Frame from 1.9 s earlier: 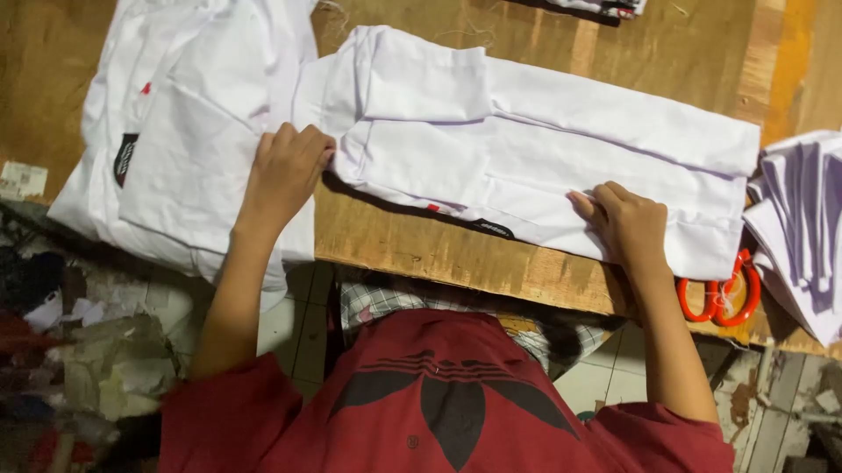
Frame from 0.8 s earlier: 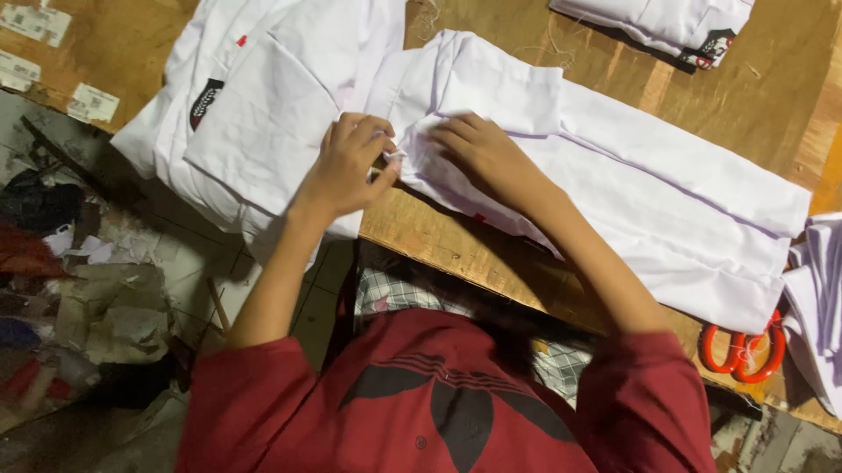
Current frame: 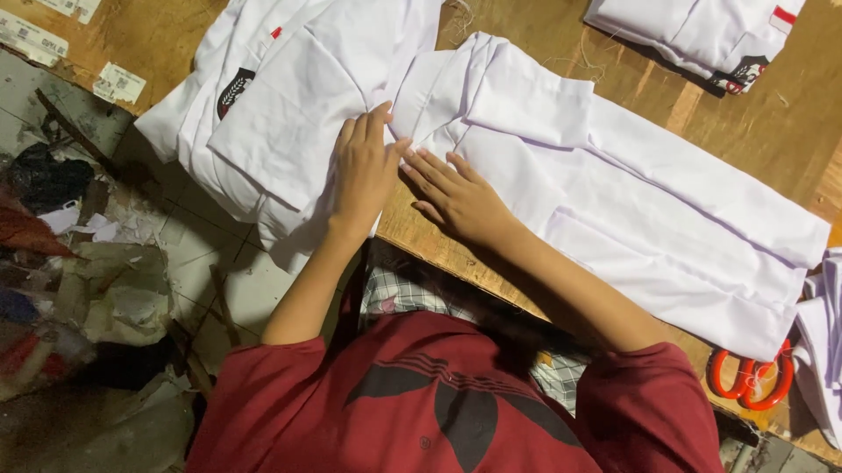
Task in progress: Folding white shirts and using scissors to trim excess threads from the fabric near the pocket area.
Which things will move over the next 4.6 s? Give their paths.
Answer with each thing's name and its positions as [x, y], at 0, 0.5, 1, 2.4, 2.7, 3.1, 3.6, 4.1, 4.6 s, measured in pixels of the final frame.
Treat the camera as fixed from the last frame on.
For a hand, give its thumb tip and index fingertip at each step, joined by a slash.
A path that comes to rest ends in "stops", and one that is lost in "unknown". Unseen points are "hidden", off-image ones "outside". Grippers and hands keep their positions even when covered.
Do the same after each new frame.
left hand: [408, 140]/[389, 105] [413, 131]/[409, 123] [418, 141]/[421, 118] [470, 188]/[482, 143] [476, 180]/[475, 132] [508, 155]/[524, 116] [488, 77]/[478, 44] [498, 67]/[506, 34] [529, 110]/[543, 67]
right hand: [412, 204]/[403, 166] [437, 203]/[417, 167] [431, 209]/[419, 170] [486, 233]/[485, 188] [521, 243]/[506, 214] [525, 140]/[520, 114] [520, 125]/[507, 95] [490, 136]/[485, 110] [515, 116]/[518, 77]

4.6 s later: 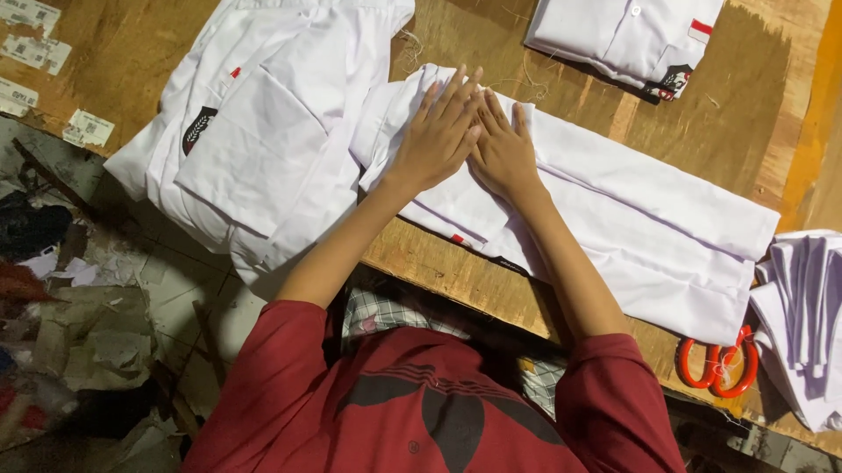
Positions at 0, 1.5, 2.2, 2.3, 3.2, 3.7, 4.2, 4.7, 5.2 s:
white collared shirt with badge: [563, 194] [561, 203] [560, 204] [560, 205] [561, 204] [550, 207] [547, 204] [551, 205] [556, 204]
left hand: [478, 127]/[486, 88] [522, 167]/[548, 137] [531, 166]/[539, 161] [530, 169]/[539, 163] [541, 168]/[560, 139] [545, 167]/[552, 142] [532, 140]/[539, 99] [504, 130]/[508, 88] [507, 131]/[509, 90]
right hand: [468, 134]/[468, 98] [632, 213]/[639, 184] [652, 213]/[649, 200] [651, 212]/[648, 202] [648, 218]/[650, 217] [558, 163]/[558, 128] [549, 167]/[555, 130] [580, 179]/[580, 145] [686, 217]/[696, 187]

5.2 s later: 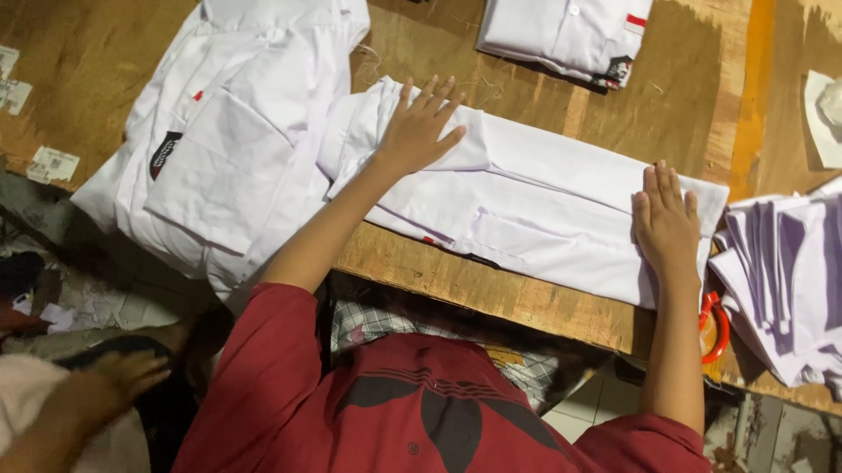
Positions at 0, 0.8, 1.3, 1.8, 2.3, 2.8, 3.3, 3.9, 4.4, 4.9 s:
white collared shirt with badge: [520, 194] [514, 192] [517, 197] [507, 195] [501, 189] [501, 186] [503, 190] [475, 180] [467, 178] [469, 179]
left hand: [465, 129]/[463, 91] [490, 176]/[502, 142] [551, 210]/[565, 177] [620, 234]/[639, 201] [644, 245]/[659, 212] [648, 245]/[662, 212] [652, 157]/[649, 155] [598, 157]/[589, 167] [573, 160]/[563, 152] [593, 160]/[569, 142]
right hand: [640, 194]/[646, 165] [523, 191]/[519, 160] [622, 217]/[628, 189] [630, 230]/[645, 202] [704, 239]/[715, 240] [690, 216]/[710, 233] [636, 200]/[662, 187] [534, 224]/[547, 206] [538, 275]/[571, 226] [583, 261]/[573, 226]

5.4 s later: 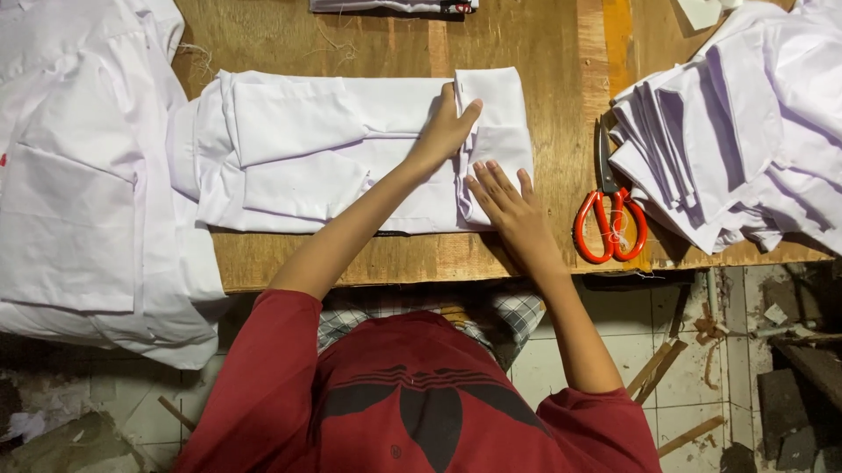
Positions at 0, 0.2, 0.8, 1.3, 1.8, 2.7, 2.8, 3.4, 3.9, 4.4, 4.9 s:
left hand: [478, 100]/[466, 96] [476, 99]/[454, 57] [528, 78]/[497, 88] [527, 81]/[501, 83] [456, 150]/[466, 136] [495, 211]/[498, 166] [481, 209]/[495, 168] [484, 211]/[492, 172] [486, 211]/[493, 167] [479, 200]/[491, 166] [476, 189]/[459, 140]
right hand: [510, 205]/[468, 178] [515, 207]/[466, 180] [480, 185]/[485, 145] [464, 194]/[472, 151] [507, 143]/[499, 123] [494, 136]/[493, 115] [494, 132]/[496, 110] [448, 108]/[451, 103] [467, 71]/[465, 63] [473, 96]/[472, 59] [514, 102]/[533, 126]

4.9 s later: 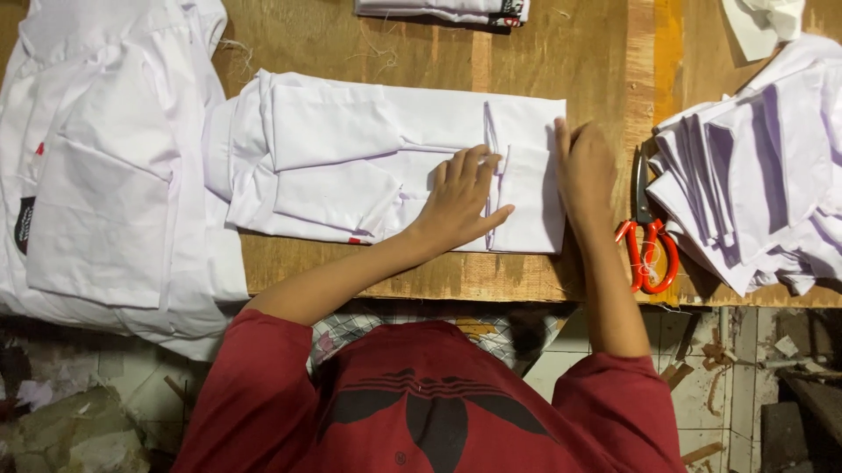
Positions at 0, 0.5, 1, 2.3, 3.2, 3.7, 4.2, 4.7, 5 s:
white collared shirt with badge: [389, 163] [419, 169] [416, 168] [419, 166] [421, 168] [424, 166] [417, 184] [403, 171] [394, 162]
left hand: [510, 208]/[498, 157] [540, 203]/[534, 150] [536, 120]/[514, 110] [562, 133]/[570, 117] [583, 177]/[612, 148] [586, 180]/[617, 150] [545, 148]/[595, 144] [502, 92]/[507, 116] [414, 113]/[429, 83]
right hand: [557, 121]/[573, 146] [577, 142]/[598, 151] [516, 203]/[543, 214] [521, 195]/[530, 198] [511, 256]/[535, 215] [545, 239]/[569, 200] [544, 232]/[602, 214] [497, 244]/[489, 207] [456, 230]/[433, 202]

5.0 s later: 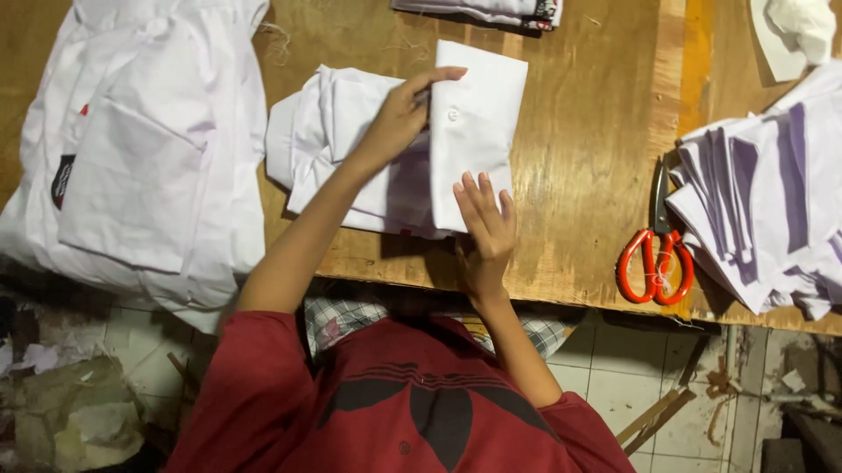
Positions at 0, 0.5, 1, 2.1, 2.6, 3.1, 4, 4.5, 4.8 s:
white collared shirt with badge: [421, 147] [387, 137] [363, 147] [360, 146] [365, 155] [472, 144] [489, 164] [480, 167] [478, 169]
left hand: [444, 102]/[462, 73] [370, 117]/[347, 47] [321, 131]/[311, 80] [390, 207]/[397, 185] [338, 219]/[296, 202] [392, 142]/[383, 108] [405, 205]/[394, 203] [398, 211]/[384, 212] [401, 205]/[387, 183]
right hand: [476, 219]/[456, 188] [389, 205]/[363, 175] [328, 233]/[313, 197] [384, 109]/[421, 99] [387, 86]/[414, 96] [552, 123]/[545, 120] [539, 226]/[548, 224] [537, 229]/[552, 220] [559, 201]/[562, 190]

